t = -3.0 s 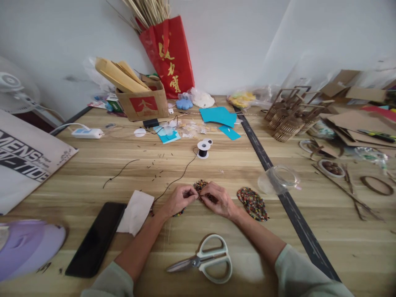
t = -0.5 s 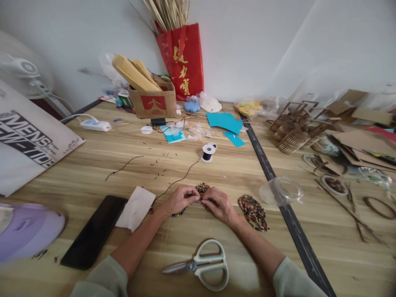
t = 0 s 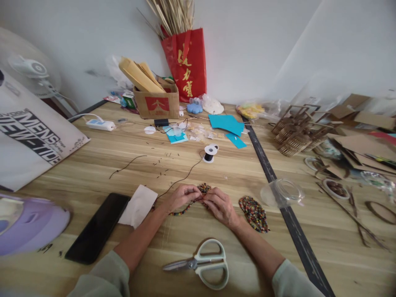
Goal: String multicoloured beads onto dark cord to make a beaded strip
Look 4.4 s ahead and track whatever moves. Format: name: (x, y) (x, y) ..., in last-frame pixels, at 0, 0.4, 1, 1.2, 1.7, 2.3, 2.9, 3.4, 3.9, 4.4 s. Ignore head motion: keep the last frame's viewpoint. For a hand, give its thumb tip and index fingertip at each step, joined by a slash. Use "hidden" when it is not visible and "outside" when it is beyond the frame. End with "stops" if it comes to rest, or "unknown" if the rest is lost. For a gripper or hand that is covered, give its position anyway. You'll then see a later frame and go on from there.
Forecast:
right hand: (206, 202)/(202, 201) (206, 201)/(202, 201) (204, 202)/(205, 205) (205, 202)/(204, 205) (205, 202)/(202, 204) (204, 202)/(201, 203) (210, 194)/(206, 196) (210, 193)/(206, 195) (208, 196)/(207, 197) (204, 204)/(203, 204)

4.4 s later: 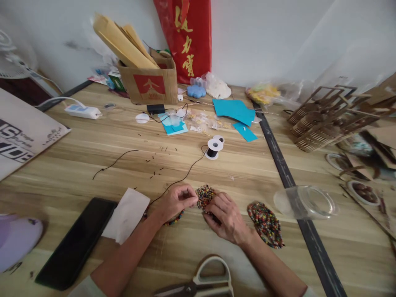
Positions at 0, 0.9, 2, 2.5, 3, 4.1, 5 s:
dark cord strung with multicoloured beads: (178, 218) (179, 219) (189, 206) stops
left hand: (199, 200)/(194, 202) (200, 201)/(194, 203) (202, 206)/(198, 208) (202, 206)/(199, 208) (203, 207)/(199, 209) stops

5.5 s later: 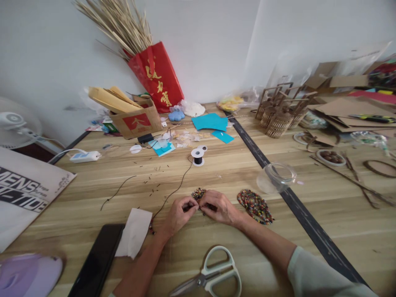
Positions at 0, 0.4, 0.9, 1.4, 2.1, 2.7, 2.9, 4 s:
left hand: (197, 207)/(197, 210) (197, 208)/(198, 210) (198, 208)/(198, 211) (197, 207)/(197, 210) (198, 205)/(198, 207) (200, 209)/(198, 207) (200, 209)/(198, 207) (186, 204)/(190, 207)

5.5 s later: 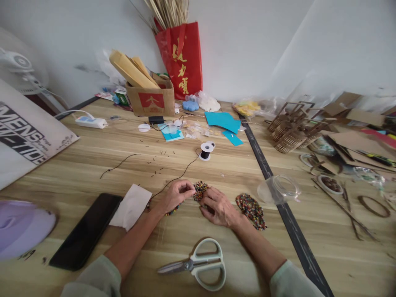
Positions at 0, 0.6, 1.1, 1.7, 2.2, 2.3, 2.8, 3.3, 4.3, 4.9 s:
dark cord strung with multicoloured beads: (174, 210) (173, 210) (173, 211) (173, 211) (173, 210) (173, 210) (173, 211) (174, 210) (174, 211) (187, 198)
left hand: (196, 191)/(193, 193) (196, 193)/(194, 196) (196, 194)/(194, 197) (196, 193)/(194, 195) (194, 192)/(193, 194) (195, 191)/(193, 194) (195, 191)/(192, 193) (195, 191)/(193, 194) (196, 193)/(194, 195) (197, 197)/(197, 200)
right hand: (202, 207)/(201, 208) (203, 204)/(202, 204) (204, 203)/(203, 204) (203, 204)/(204, 203) (208, 197)/(208, 201) (207, 198)/(207, 202) (203, 204)/(203, 203) (203, 203)/(202, 204) stops

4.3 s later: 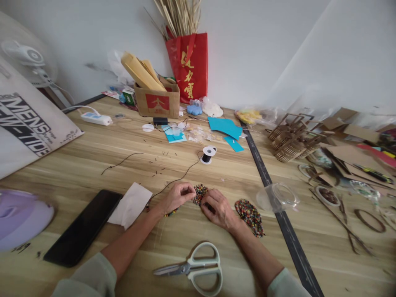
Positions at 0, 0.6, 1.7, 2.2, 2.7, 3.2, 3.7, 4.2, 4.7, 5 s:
dark cord strung with multicoloured beads: (174, 212) (187, 199) stops
left hand: (196, 195)/(194, 198) (198, 200)/(197, 203) (197, 202)/(198, 204) stops

